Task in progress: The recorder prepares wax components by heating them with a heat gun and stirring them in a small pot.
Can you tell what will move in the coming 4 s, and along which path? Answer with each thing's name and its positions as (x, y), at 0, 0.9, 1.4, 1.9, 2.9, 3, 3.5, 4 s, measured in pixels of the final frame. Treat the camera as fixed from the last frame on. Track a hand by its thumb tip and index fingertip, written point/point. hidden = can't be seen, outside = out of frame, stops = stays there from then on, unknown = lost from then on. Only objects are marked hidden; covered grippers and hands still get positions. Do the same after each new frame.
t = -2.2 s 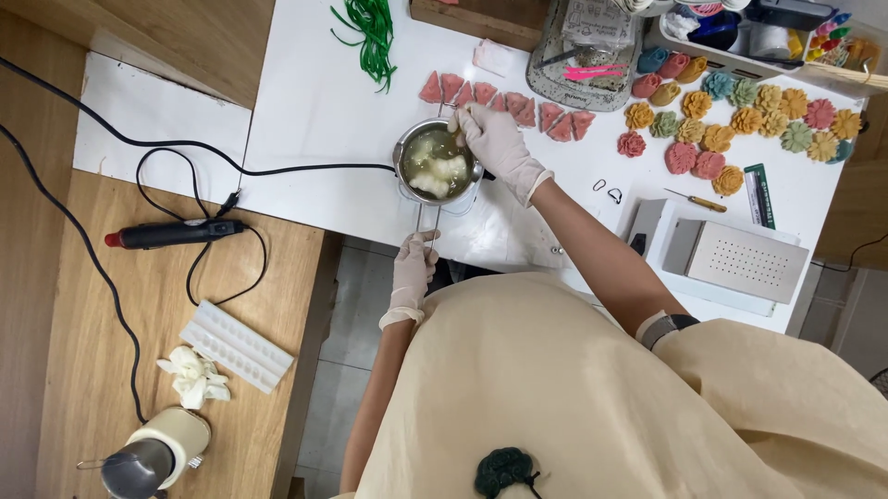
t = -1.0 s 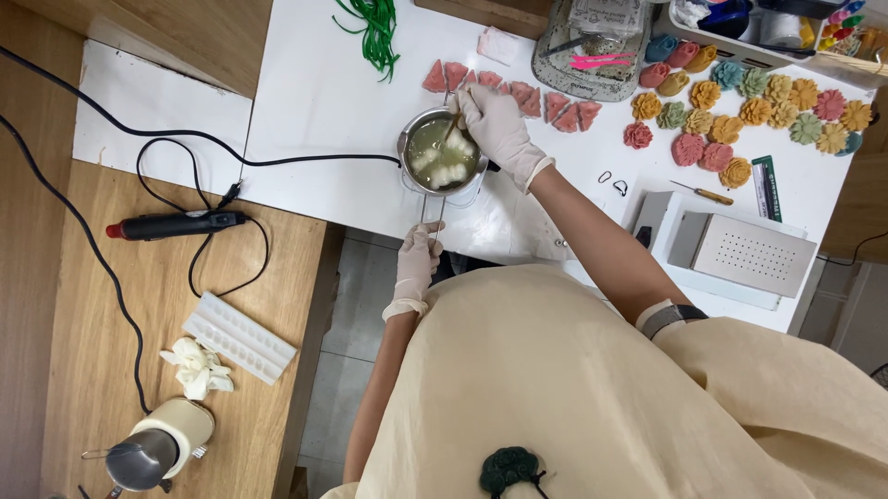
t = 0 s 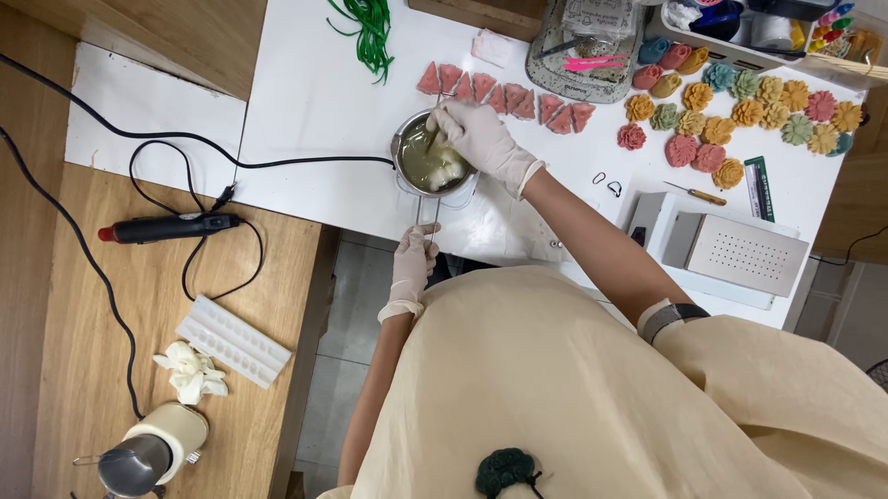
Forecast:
small steel melting pot with wire handle: (434, 155) (436, 155) (434, 157) (432, 158) (427, 161) (448, 191) stops
gold stirring spoon: (433, 137) (447, 135) (452, 143) (446, 146) (448, 161) (453, 165) (468, 196) (472, 220)
left hand: (417, 227)/(438, 229) (416, 229)/(437, 231) (415, 229)/(437, 231) (415, 231)/(436, 233) (412, 239)/(422, 237) (409, 244)/(401, 237) (467, 247)/(483, 245) (495, 227)/(511, 233)
right hand: (442, 111)/(440, 122) (475, 99)/(461, 117) (467, 122)/(456, 134) (482, 121)/(468, 130) (467, 163)/(466, 156) (469, 175)/(469, 166) (569, 102)/(568, 86) (567, 87)/(564, 84)

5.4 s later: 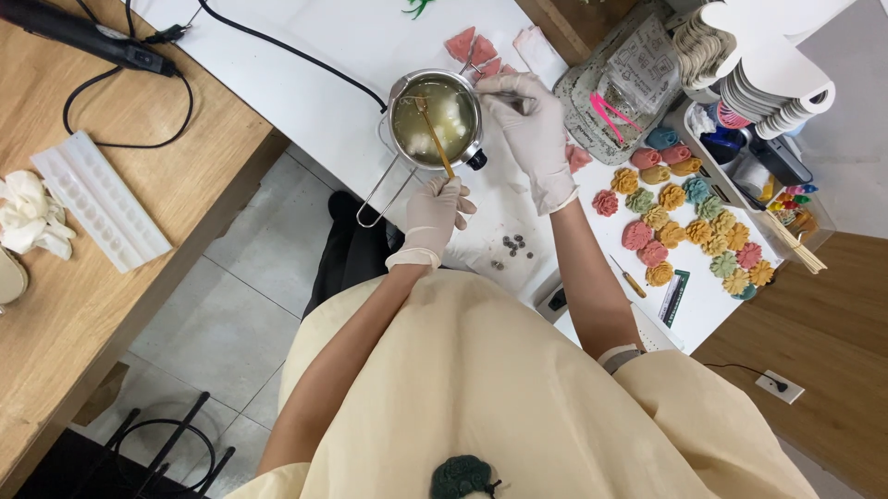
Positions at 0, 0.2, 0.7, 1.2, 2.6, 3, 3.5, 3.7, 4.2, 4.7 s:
curved metal tweezers: (502, 94) (466, 103) (448, 99) (446, 95) (454, 92) (491, 89) (532, 92) (531, 98) (517, 85) (520, 67)
left hand: (455, 179)/(466, 190) (455, 179)/(465, 189) (454, 184)/(465, 190) (455, 186)/(466, 190) (458, 185)/(466, 189) (456, 184)/(467, 195) (428, 202)/(433, 214) (385, 210)/(397, 214) (382, 194)/(395, 198) (364, 155)/(378, 165)
right hand: (488, 100)/(486, 86) (454, 112)/(454, 95) (437, 109)/(437, 92) (435, 104)/(436, 91) (441, 101)/(443, 90) (471, 98)/(474, 87) (514, 96)/(515, 87) (514, 101)/(514, 91) (501, 93)/(504, 83) (500, 72)/(504, 63)

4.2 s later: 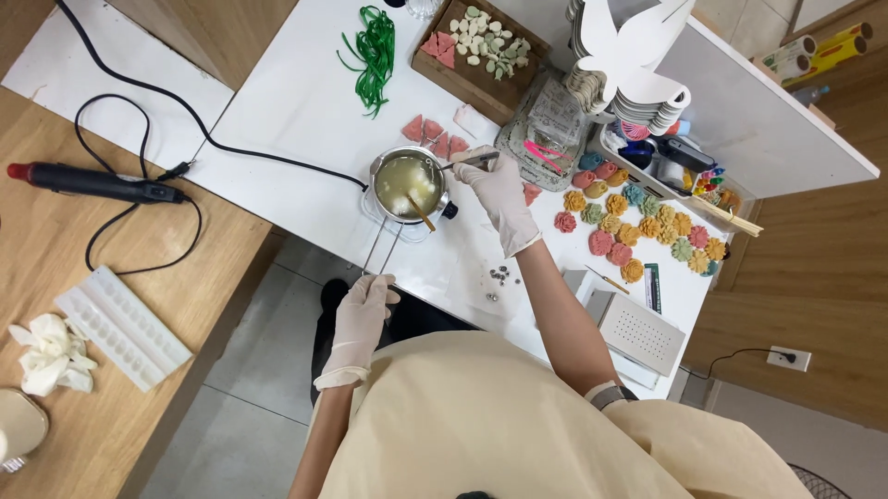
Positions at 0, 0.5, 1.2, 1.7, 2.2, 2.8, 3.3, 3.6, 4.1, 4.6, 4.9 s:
small steel melting pot with wire handle: (408, 186) (408, 186) (408, 186) (408, 186) (408, 186) (408, 186) (408, 186) (411, 195) (415, 198) stops
gold stirring spoon: (420, 212) (420, 212) (420, 212) (420, 212) (420, 212) (420, 212) (420, 212) (428, 196) (428, 181) (423, 186) (440, 189)
curved metal tweezers: (469, 161) (468, 148) (518, 284) (512, 267) (521, 256) (505, 197) (463, 225) (458, 214) (439, 158) (435, 185) (449, 185)
left hand: (381, 282)/(393, 281) (357, 253)/(370, 258) (402, 259)/(412, 266) (401, 267)/(410, 274) (393, 264)/(403, 270) (360, 252)/(368, 249) (367, 275)/(354, 264) (382, 275)/(376, 267) (380, 271)/(385, 268) (383, 273)/(389, 271) (380, 274)/(395, 272)
right hand: (458, 169)/(457, 161) (452, 154)/(452, 146) (513, 279)/(514, 279) (505, 265)/(508, 268) (519, 249)/(516, 258) (505, 194)/(494, 188) (435, 234)/(460, 228) (438, 207)/(454, 208) (418, 177)/(424, 163) (421, 186)/(418, 177) (437, 191)/(436, 182)

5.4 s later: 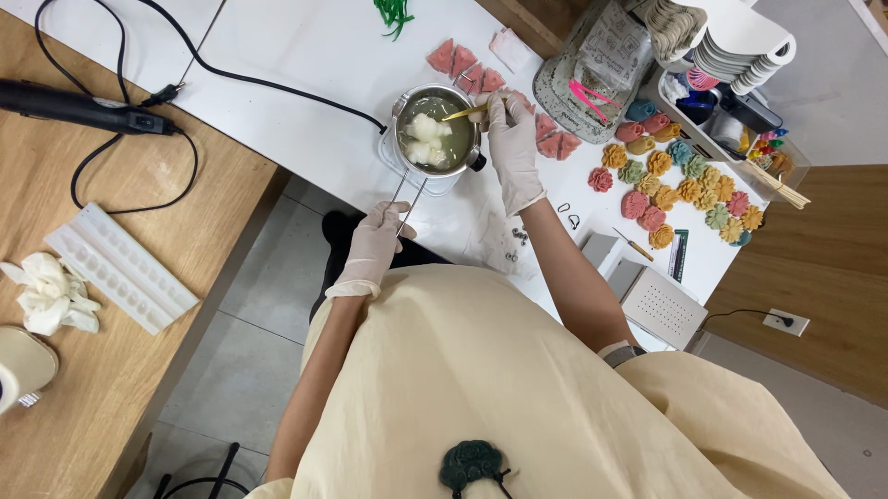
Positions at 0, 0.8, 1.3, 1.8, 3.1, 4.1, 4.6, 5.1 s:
gold stirring spoon: (463, 114) (464, 133) (465, 126) (474, 112) (468, 118) (463, 113) stops
curved metal tweezers: (506, 109) (489, 131) (511, 115) (531, 109) (515, 115) (500, 110) stops
right hand: (495, 97)/(481, 99) (479, 132)/(473, 125) (500, 107)/(486, 113) (518, 95)/(505, 100) (505, 104)/(490, 107) (483, 102)/(476, 103) (489, 96)/(473, 105) (489, 103)/(477, 107)

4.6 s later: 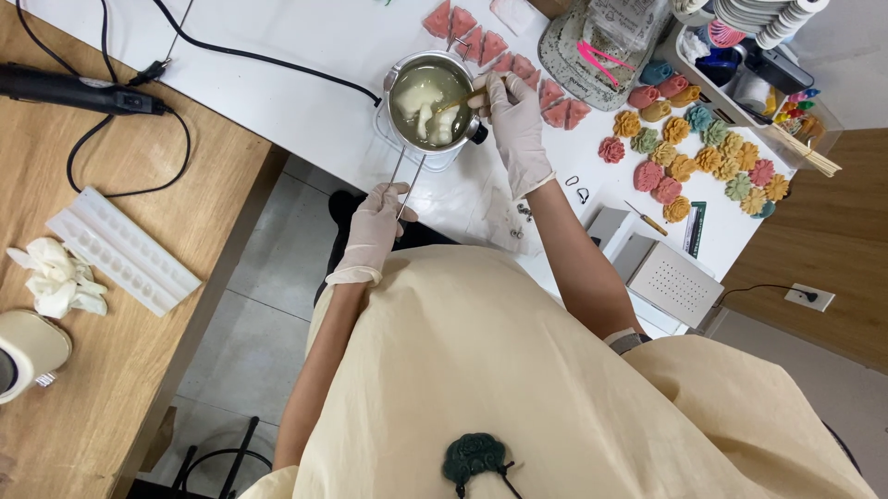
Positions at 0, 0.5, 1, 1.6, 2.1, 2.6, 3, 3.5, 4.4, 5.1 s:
gold stirring spoon: (465, 97) (462, 98) (451, 101) (476, 82) (468, 93) (472, 83) (472, 101) (463, 106) (460, 105) (485, 102)
curved metal tweezers: (508, 86) (504, 92) (497, 91) (514, 60) (506, 89) (508, 71) (515, 90) (506, 94) (488, 100) (514, 96)
right hand: (493, 77)/(476, 86) (491, 84)/(479, 89) (481, 82)/(466, 86) (504, 80)/(495, 79) (493, 79)/(482, 82) (498, 85)/(493, 79) (502, 81)/(490, 89) (496, 85)/(482, 90) (477, 104)/(471, 103) (501, 86)/(494, 88)

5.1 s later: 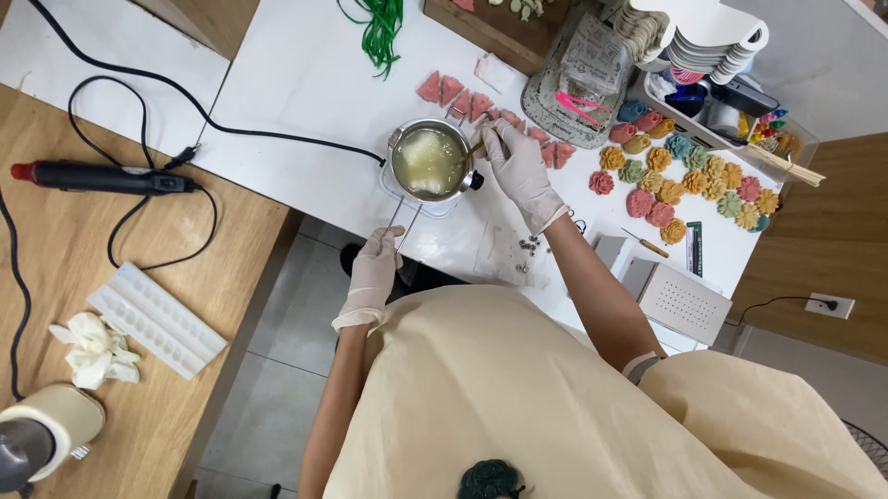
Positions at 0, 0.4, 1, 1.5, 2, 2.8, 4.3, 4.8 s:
small steel melting pot with wire handle: (429, 162) (421, 149) (408, 153) (446, 159) (459, 169) (430, 130) (432, 121) (439, 132)
gold stirring spoon: (473, 148) (454, 127) (441, 127) (477, 142) (495, 153) (470, 93) (470, 93) (459, 104)
curved metal tweezers: (499, 139) (477, 117) (467, 123) (515, 137) (532, 146) (513, 107) (489, 194) (470, 224)
left hand: (390, 234)/(405, 232) (381, 222)/(396, 220) (368, 209)/(385, 210) (393, 203)/(410, 208) (401, 199)/(418, 208) (362, 128)/(372, 150) (363, 121)/(376, 141) (368, 137)/(384, 155)
right hand: (486, 132)/(480, 134) (467, 110)/(465, 114) (454, 115)/(454, 113) (491, 125)/(487, 130) (510, 142)/(500, 148) (503, 114)/(510, 103) (474, 203)/(489, 215) (473, 108)/(484, 112)

